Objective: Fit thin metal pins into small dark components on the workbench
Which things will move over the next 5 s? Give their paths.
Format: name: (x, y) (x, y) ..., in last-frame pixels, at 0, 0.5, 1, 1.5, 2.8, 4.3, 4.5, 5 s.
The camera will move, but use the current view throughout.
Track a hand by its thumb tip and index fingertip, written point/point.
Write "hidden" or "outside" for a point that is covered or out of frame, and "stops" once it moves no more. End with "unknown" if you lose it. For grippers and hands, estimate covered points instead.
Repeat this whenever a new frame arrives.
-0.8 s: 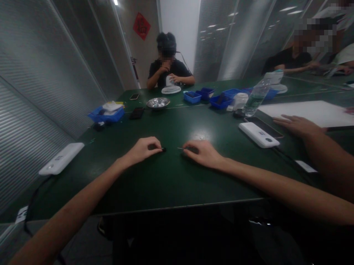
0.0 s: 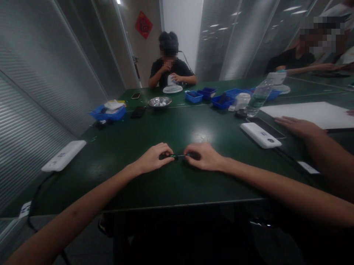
small screwdriver with thin metal shaft: (184, 155) (182, 155) (180, 155) (179, 155) (179, 157) (184, 149) (186, 145) (186, 144)
small black component: (170, 156) (172, 156) (173, 157) (173, 158) (171, 159) (172, 159) (167, 155) (115, 131)
left hand: (174, 159)/(172, 157) (172, 156)/(173, 158) (172, 157)/(172, 159) (174, 163)/(173, 161) (171, 158)/(172, 160) (171, 163)/(173, 160) (165, 156)/(167, 154) (116, 134)/(114, 133)
right hand: (188, 159)/(185, 157) (187, 159)/(183, 155) (188, 157)/(181, 154) (185, 162)/(179, 156) (187, 161)/(180, 157) (189, 153)/(184, 148) (190, 148)/(186, 144) (190, 148)/(186, 143)

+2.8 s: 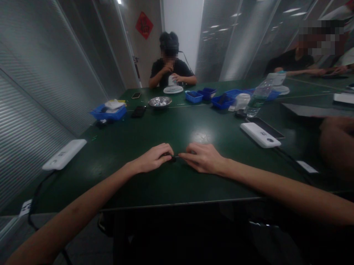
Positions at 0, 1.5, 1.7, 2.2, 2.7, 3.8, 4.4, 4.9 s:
small screwdriver with thin metal shaft: (180, 156) (185, 148) (186, 144) (187, 143) (186, 143) (186, 144) (185, 147) (185, 148)
small black component: (172, 158) (172, 158) (167, 154) (116, 130) hidden (108, 131) stops
left hand: (172, 157)/(173, 159) (171, 162)/(173, 159) (165, 155)/(168, 153) (117, 134)/(115, 132) unknown
right hand: (188, 160)/(180, 156) (190, 152)/(185, 148) (191, 147)/(187, 143) (190, 147)/(187, 142) (190, 147)/(186, 143) (190, 148)/(186, 143) (188, 152)/(184, 145) (187, 156)/(180, 145)

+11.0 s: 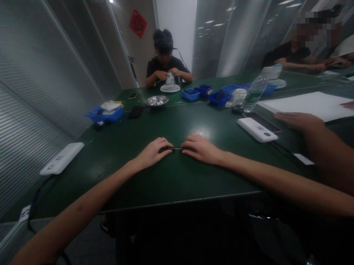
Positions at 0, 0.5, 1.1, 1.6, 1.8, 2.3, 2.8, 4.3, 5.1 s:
small black component: (170, 149) (173, 150) (175, 150) (167, 147) (141, 133) (102, 135) stops
left hand: (171, 151)/(174, 149) (176, 153)/(178, 151) (176, 154)/(179, 139) (166, 149)/(169, 145) (141, 136)/(142, 134) (105, 136)/(100, 135) (95, 139)/(93, 139) (100, 134)/(98, 132) (98, 132)/(97, 131)

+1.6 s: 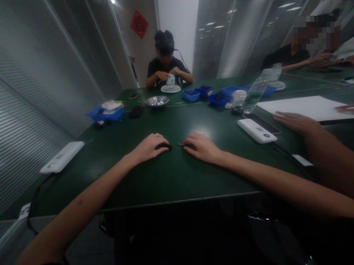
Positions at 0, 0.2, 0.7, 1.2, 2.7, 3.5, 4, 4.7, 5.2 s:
small black component: (167, 146) (141, 133) (102, 134) (101, 135) (101, 135) (101, 135) (101, 135) (108, 132) (116, 132)
left hand: (166, 149)/(169, 145) (142, 136)/(142, 133) (105, 135)/(100, 134) (95, 138)/(94, 138) (101, 133)/(99, 131) (98, 131)/(97, 130) (100, 132)/(97, 131) (109, 132)/(106, 132) (116, 132)/(114, 131)

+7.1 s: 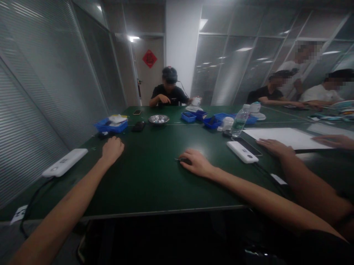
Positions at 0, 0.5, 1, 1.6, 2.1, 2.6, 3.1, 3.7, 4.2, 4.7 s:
small screwdriver with thin metal shaft: (180, 160) (182, 160) (181, 157) (178, 161) (177, 163) (176, 162) (183, 151) (183, 155) stops
small black component: hidden hidden (134, 146) (165, 159) (166, 161) (168, 162) (169, 165) (135, 146) (123, 144) (123, 145)
left hand: (123, 144)/(121, 144) (119, 144)/(119, 144) (136, 147)/(135, 147) (164, 161)/(166, 160) (165, 161)/(167, 162) (167, 164)/(171, 160) (168, 167)/(173, 166) (135, 148)/(137, 145) (122, 144)/(121, 143) (118, 145)/(116, 145)
right hand: (183, 164)/(180, 160) (186, 165)/(186, 160) (185, 163)/(185, 159) (182, 165)/(181, 160) (181, 167)/(180, 161) (180, 167)/(178, 161) (187, 155)/(187, 153) (186, 158)/(187, 156) stops

